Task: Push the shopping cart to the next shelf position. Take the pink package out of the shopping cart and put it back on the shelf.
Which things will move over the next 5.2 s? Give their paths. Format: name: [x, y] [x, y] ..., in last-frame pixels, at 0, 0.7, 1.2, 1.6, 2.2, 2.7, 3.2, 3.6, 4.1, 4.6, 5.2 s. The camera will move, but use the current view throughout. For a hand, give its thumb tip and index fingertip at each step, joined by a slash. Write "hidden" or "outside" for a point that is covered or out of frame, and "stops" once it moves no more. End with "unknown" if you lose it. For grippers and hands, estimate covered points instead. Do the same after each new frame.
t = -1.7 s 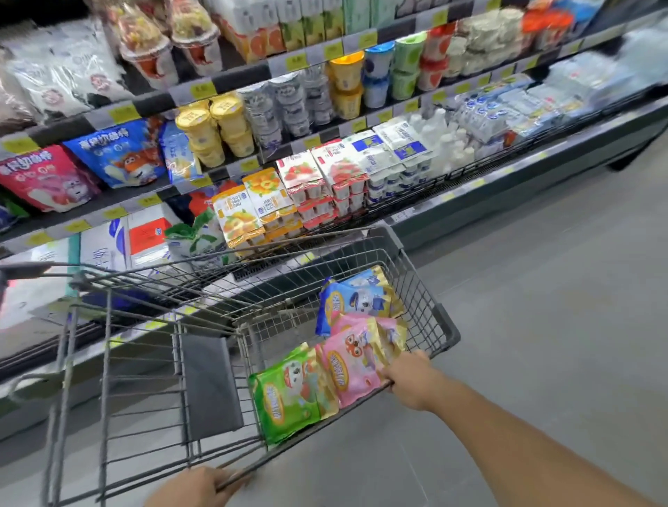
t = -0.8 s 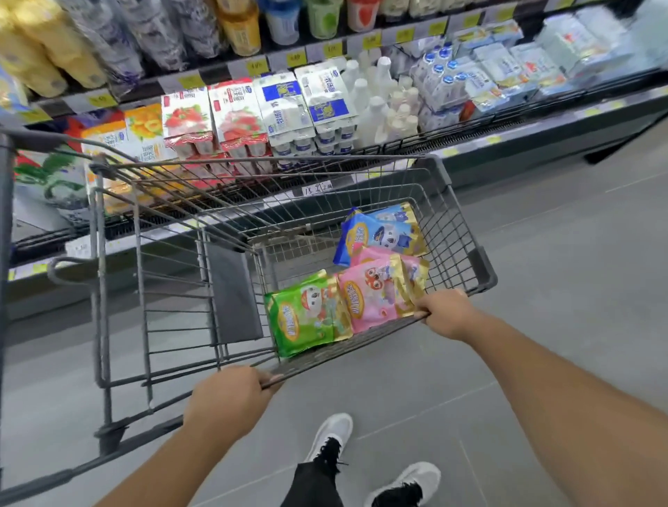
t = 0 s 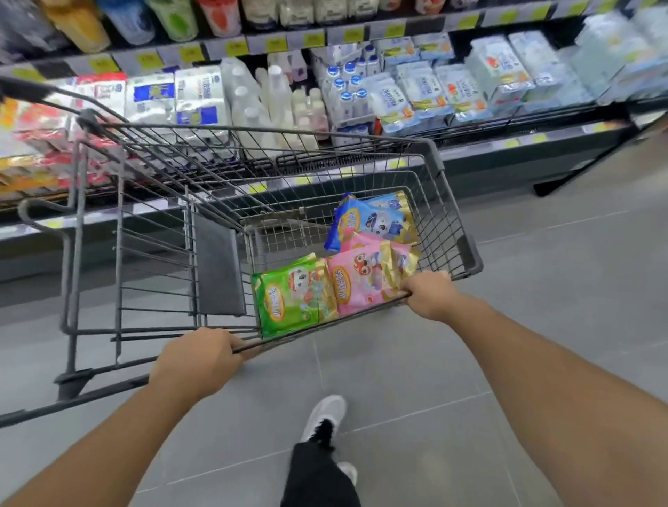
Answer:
gray wire shopping cart: [261, 251] [366, 222] [414, 213] [450, 204] [471, 200] [498, 186] stops
pink cheese stick pouch: [363, 277] [363, 277] [363, 277] [363, 277] [363, 277] [363, 277] [363, 277] [553, 204] [544, 215] [557, 171] [527, 182]
pink cheese stick pouch: [399, 254] [399, 254] [399, 254] [399, 254] [399, 254] [399, 254] [399, 254] [399, 254] [399, 254] [399, 254] [564, 211]
left hand: [250, 347]/[242, 367] [423, 294]/[421, 316] [499, 273]/[484, 289] [549, 262]/[531, 273] [605, 255]/[588, 259] [627, 151]/[586, 157] [574, 166]/[548, 177] [553, 197]/[545, 208] [543, 214]/[536, 224] [557, 162]/[553, 178] [533, 176]/[523, 183]
right hand: [412, 294]/[409, 298] [530, 253]/[531, 255] [583, 235]/[577, 239] [624, 221]/[617, 226] [649, 220]/[644, 221] outside/[661, 160] [594, 136]/[575, 138] [556, 190]/[542, 191] [550, 213]/[537, 204] [574, 161]/[560, 171] [561, 205]/[549, 196]

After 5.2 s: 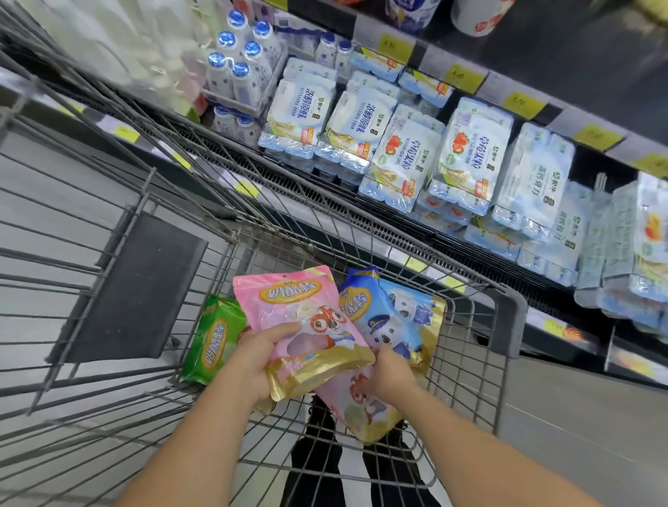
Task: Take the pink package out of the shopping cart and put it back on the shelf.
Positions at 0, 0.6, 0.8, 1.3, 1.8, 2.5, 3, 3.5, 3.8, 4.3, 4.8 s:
pink cheese stick pouch: [301, 330] [300, 331] [296, 331] [280, 341] [523, 128] [597, 160] [612, 138] outside outside outside outside
pink cheese stick pouch: [357, 399] [354, 402] [364, 393] [377, 339] [582, 202] outside outside outside hidden hidden hidden
left hand: [306, 331]/[304, 326] [304, 330]/[299, 323] [300, 332]/[301, 325] [276, 366]/[295, 339] [531, 181]/[509, 139] [599, 171]/[567, 143] [621, 151]/[571, 124] outside/[617, 104] outside [660, 103]/outside [637, 112]/[640, 72]
right hand: [355, 390]/[369, 365] [364, 389]/[366, 391] [375, 381]/[376, 380] [395, 368]/[404, 368] [596, 241]/[612, 207] outside outside outside [667, 162]/outside outside outside

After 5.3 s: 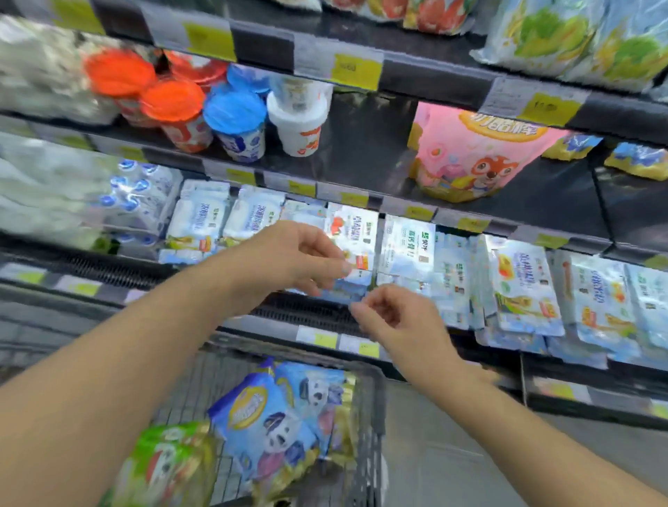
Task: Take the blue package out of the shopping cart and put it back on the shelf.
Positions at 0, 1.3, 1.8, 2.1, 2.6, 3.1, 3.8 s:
blue cheese stick pouch: [263, 429] [249, 441] [224, 450] [221, 453] [207, 463] [73, 501] [392, 251]
blue cheese stick pouch: [318, 402] [318, 402] [296, 425] [296, 451] [289, 465] [255, 479] [512, 253]
left hand: [349, 275]/[337, 272] [236, 430]/[239, 429] [212, 443]/[212, 437] [211, 446]/[211, 439] [197, 453]/[197, 440] [54, 494]/[119, 436] [390, 253]/[366, 212]
right hand: [354, 306]/[363, 321] [257, 427]/[263, 423] [314, 427]/[310, 378] [286, 460]/[304, 442] [281, 459]/[288, 451] [265, 460]/[282, 419] [502, 278]/[520, 266]

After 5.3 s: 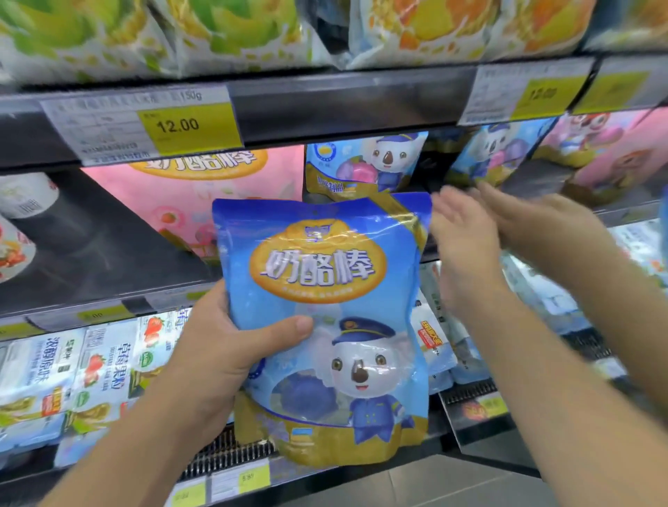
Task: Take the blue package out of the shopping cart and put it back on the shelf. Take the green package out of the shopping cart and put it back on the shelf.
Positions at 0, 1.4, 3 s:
blue cheese stick pouch: [326, 329] [379, 177] hidden
left hand: [315, 343]/[296, 285] [377, 236]/[332, 207] outside
right hand: [416, 219]/[431, 197] [424, 232]/[429, 197] outside

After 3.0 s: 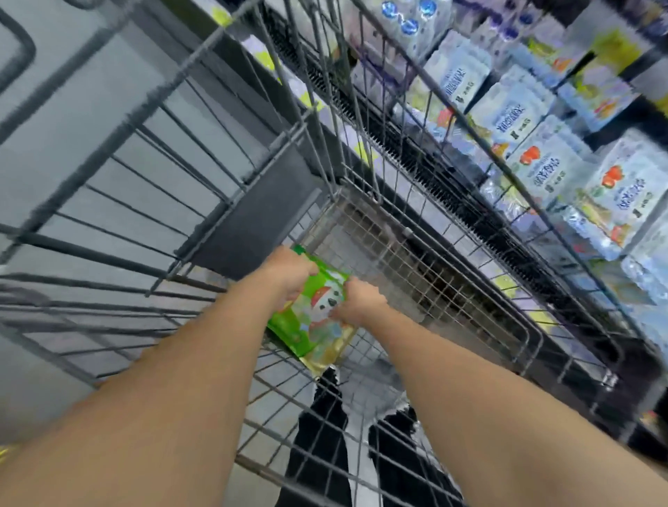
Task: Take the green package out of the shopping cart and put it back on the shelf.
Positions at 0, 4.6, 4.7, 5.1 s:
green cheese stick pouch: [315, 312] outside outside outside
left hand: [314, 274]/[309, 273] outside outside outside

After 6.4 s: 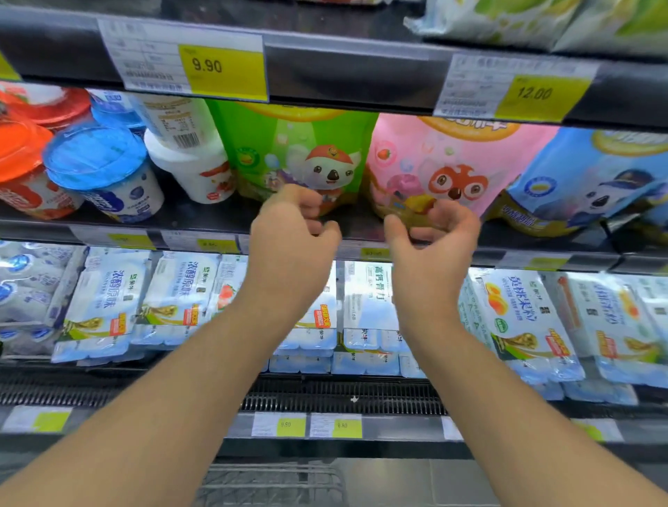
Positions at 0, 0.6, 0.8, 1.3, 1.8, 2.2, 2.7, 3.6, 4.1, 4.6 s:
blue cheese stick pouch: [584, 183] [584, 183] [584, 183] [584, 183] [584, 183] [584, 183] [573, 183] [590, 179] [609, 190] [609, 190]
green cheese stick pouch: [294, 152] [294, 152] [294, 152] [294, 152] [291, 156] [289, 156] [303, 164] stops
left hand: [330, 221]/[317, 198] [441, 190]/[366, 148] [429, 196]/[394, 182] [417, 205]/[377, 188] [279, 218]/[244, 196] [273, 218]/[243, 196] [568, 256]/[534, 197] [582, 247]/[536, 192] [456, 341]/[442, 307] unknown
right hand: [390, 217]/[436, 200] [498, 204]/[502, 196] [497, 202]/[506, 196] [487, 211]/[491, 205] [299, 212]/[346, 183] [301, 208]/[352, 180] [568, 227]/[616, 222] [587, 209]/[599, 215] [524, 322]/[522, 300] unknown

